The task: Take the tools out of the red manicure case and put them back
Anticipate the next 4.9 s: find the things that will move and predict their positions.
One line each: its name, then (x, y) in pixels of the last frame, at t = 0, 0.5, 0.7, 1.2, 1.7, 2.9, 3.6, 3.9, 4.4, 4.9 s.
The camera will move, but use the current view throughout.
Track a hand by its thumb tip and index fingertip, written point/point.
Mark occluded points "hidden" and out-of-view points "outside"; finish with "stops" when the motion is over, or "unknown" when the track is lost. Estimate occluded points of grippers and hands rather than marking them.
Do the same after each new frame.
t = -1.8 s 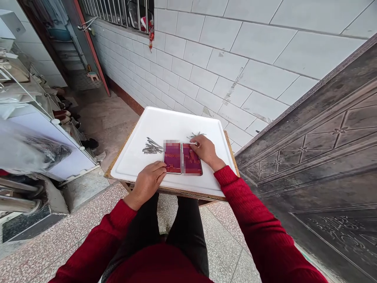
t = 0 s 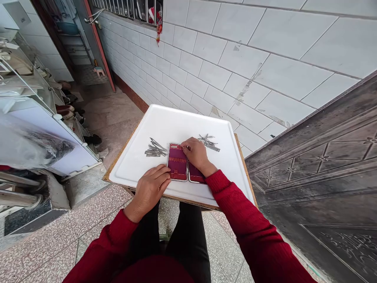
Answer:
right hand: (185, 147)/(180, 148) (186, 148)/(182, 152) (185, 149)/(180, 151) (186, 150)/(182, 154) (169, 154)/(166, 159) (166, 146)/(165, 150) (157, 146)/(156, 145) (155, 148)/(154, 147) (173, 141)/(174, 143) (173, 145)/(172, 142)

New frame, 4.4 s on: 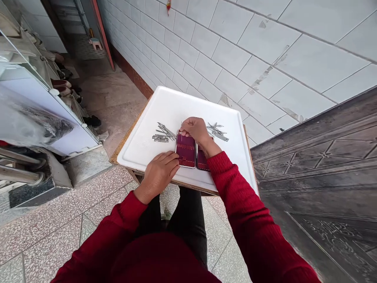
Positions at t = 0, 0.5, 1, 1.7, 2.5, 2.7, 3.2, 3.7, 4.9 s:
right hand: (181, 127)/(183, 128) (180, 131)/(180, 127) (181, 131)/(178, 130) (182, 133)/(178, 134) (181, 135)/(180, 139) (181, 134)/(179, 139) (174, 132)/(172, 134) (174, 131)/(172, 135) (169, 132)/(168, 137)

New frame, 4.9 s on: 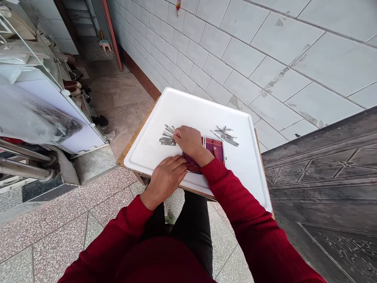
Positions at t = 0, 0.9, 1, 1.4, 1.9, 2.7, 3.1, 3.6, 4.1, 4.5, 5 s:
thin silver manicure tool: hidden hidden hidden (169, 128) (188, 129) (188, 138) stops
right hand: (177, 135)/(175, 139) (171, 133)/(169, 136) (172, 136)/(170, 138) (169, 131)/(168, 133) (186, 131)/(185, 121) (189, 133)/(188, 131) (193, 134)/(187, 136) (191, 136)/(186, 138) (195, 136)/(191, 137) stops

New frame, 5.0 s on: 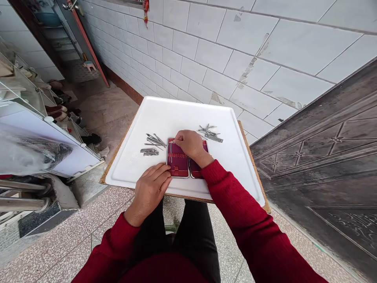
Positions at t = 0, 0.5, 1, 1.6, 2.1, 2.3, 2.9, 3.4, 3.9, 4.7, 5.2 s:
thin silver manicure tool: (171, 147) (171, 148) (171, 148) (171, 148) (171, 152) (171, 155) hidden hidden hidden (170, 154) (170, 154)
thin silver manicure tool: hidden hidden hidden hidden hidden hidden hidden hidden (156, 130) (173, 145) (173, 151)
right hand: (177, 140)/(176, 143) (174, 142)/(170, 144) (175, 141)/(173, 144) (175, 142)/(175, 143) (172, 149)/(172, 148) (172, 149)/(172, 148) (167, 140)/(164, 144) (165, 141)/(164, 140) (162, 135)/(161, 138) (172, 144)/(168, 137) (176, 142)/(169, 144)

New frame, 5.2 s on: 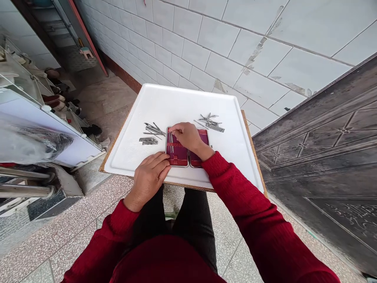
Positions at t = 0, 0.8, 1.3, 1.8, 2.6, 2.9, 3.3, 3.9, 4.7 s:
flat silver manicure tool: hidden hidden hidden hidden hidden hidden hidden (149, 122) (174, 132)
right hand: (175, 131)/(167, 133) (171, 131)/(167, 134) (168, 129)/(165, 132) (172, 126)/(170, 130) (157, 131)/(156, 136) (153, 130)/(152, 134) (152, 130)/(151, 132) (152, 123)/(151, 125) (173, 129)/(172, 124)

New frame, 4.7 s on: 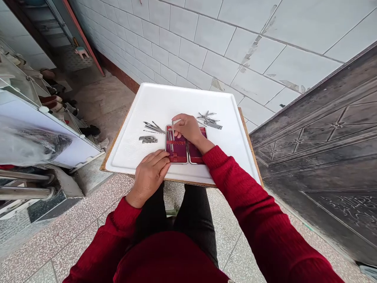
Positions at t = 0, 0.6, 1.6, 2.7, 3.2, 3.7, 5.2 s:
flat silver manicure tool: (173, 130) (173, 136) (174, 140) (173, 144) (173, 144) (173, 144) hidden
slim silver manicure tool: hidden hidden hidden hidden (172, 122) (175, 132) hidden
right hand: (172, 128)/(172, 123) (178, 127)/(171, 129) (177, 129)/(172, 132) (155, 129)/(153, 131) (172, 129)/(170, 120) (174, 130)/(171, 126) (159, 127)/(158, 130)

